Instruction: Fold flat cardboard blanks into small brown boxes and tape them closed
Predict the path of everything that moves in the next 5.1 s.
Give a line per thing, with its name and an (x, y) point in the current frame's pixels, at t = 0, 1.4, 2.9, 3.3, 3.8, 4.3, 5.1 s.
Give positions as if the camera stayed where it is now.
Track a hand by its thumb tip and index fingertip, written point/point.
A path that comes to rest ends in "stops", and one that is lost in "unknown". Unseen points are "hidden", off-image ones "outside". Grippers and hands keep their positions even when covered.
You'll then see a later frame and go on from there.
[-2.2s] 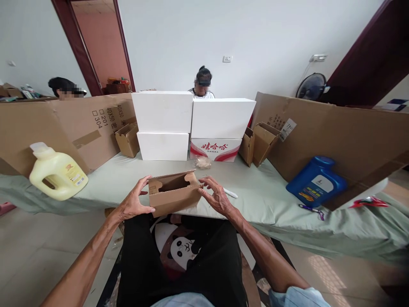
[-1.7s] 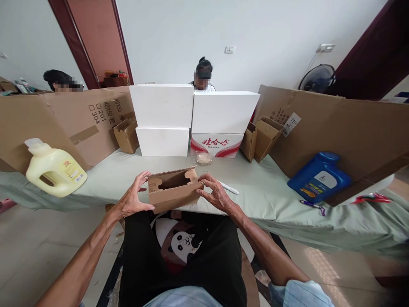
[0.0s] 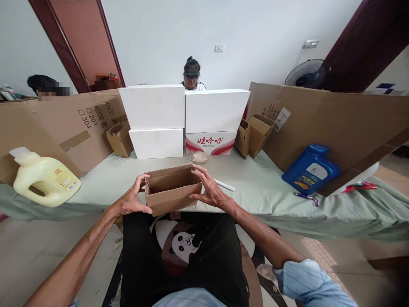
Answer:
small brown cardboard box: (173, 191) (173, 183) (171, 187) (171, 187) (171, 189) stops
white utility knife: (225, 185) (225, 185) (183, 178) (181, 179) (178, 180) (176, 179) (173, 181)
left hand: (153, 209)/(149, 178) (149, 195)/(146, 173) (153, 206)/(149, 189) (153, 207)/(149, 192) (153, 209)/(149, 194) stops
right hand: (189, 197)/(190, 172) (195, 176)/(194, 167) (193, 178)/(193, 181) (189, 178)/(190, 181) (185, 178)/(188, 181) (183, 177)/(187, 180) (185, 173)/(185, 181)

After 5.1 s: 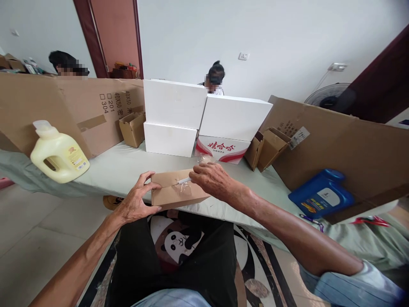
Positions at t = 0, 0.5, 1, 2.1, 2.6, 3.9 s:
white utility knife: (187, 180) (186, 182) (225, 184) (249, 201) stops
piece of clear tape: (182, 187) (182, 187) (182, 187) hidden (182, 176) (186, 178)
left hand: (157, 205)/(160, 189) (157, 205)/(158, 191) (156, 203)/(157, 188) (172, 185)/(171, 188) (179, 180)/(178, 183) (184, 180)/(177, 179)
right hand: (198, 174)/(197, 182) (203, 175)/(197, 182) (229, 184)/(227, 186) (203, 183)/(196, 180) stops

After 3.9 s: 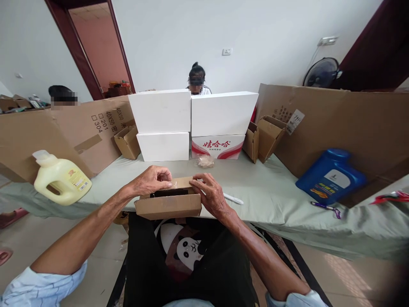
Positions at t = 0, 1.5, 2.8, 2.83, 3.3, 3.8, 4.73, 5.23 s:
small brown cardboard box: (169, 200) (170, 197) (173, 200) (173, 200) (170, 200) (170, 204) (174, 193) (174, 191)
piece of clear tape: (174, 183) (173, 189) (170, 187) (168, 187) (170, 174) (170, 179) (212, 154) (204, 159)
left hand: (174, 185)/(168, 185) (168, 185)/(173, 183) (166, 186)/(166, 193) (165, 185)/(165, 191) (166, 179)/(164, 182) (170, 181)/(168, 181) (169, 193)/(172, 187) unknown
right hand: (194, 184)/(187, 183) (184, 188)/(180, 185) (183, 182)/(183, 185) (183, 182)/(183, 185) (184, 179)/(178, 179) (168, 180)/(170, 183) (209, 151)/(213, 156) (206, 160)/(206, 162)

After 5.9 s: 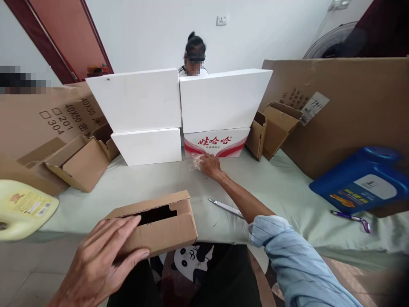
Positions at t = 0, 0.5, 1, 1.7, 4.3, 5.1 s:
small brown cardboard box: (155, 226) (138, 261) (139, 259) (146, 255) (323, 131) (307, 135)
left hand: (140, 239)/(141, 217) (120, 249)/(121, 238) (116, 255)/(128, 246) (120, 236)/(114, 219) unknown
right hand: (202, 161)/(199, 161) (157, 249)/(162, 225) (170, 249)/(176, 224) (188, 231)/(191, 198) (327, 149)/(318, 150) unknown

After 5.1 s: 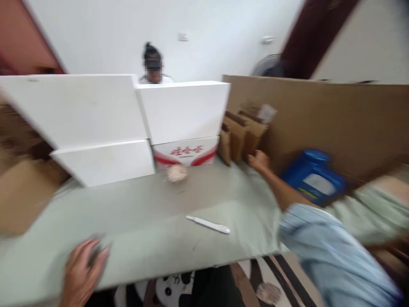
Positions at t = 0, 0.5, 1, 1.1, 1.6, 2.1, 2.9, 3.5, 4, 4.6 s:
small brown cardboard box: (265, 142) (254, 147) stops
small brown cardboard box: (26, 194) (26, 194) (13, 195) (19, 192) (88, 230) (153, 240) (144, 236) (140, 243) (143, 236) (139, 226)
left hand: (107, 245)/(106, 239) (32, 252)/(7, 244) outside outside outside outside (52, 284)/(68, 236) outside outside/(61, 263) outside/(51, 268)

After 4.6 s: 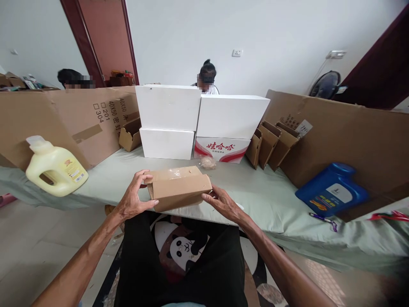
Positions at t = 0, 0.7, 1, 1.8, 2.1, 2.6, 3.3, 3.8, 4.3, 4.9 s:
white utility knife: (238, 205) (218, 169) (184, 185) (187, 177) (184, 180) (181, 180) (178, 180) (206, 172) (237, 200) (237, 200)
left hand: (157, 198)/(152, 179) (156, 207)/(149, 198) (155, 208)/(153, 193) (161, 191)/(158, 187) (160, 198)/(159, 192) (160, 202)/(159, 196) (163, 204)/(157, 197) (161, 202)/(154, 196) (158, 191)/(163, 187) (169, 182)/(162, 188)
right hand: (203, 193)/(201, 192) (221, 173)/(218, 180) (190, 185)/(191, 190) (193, 178)/(193, 182) (190, 178)/(191, 182) unknown

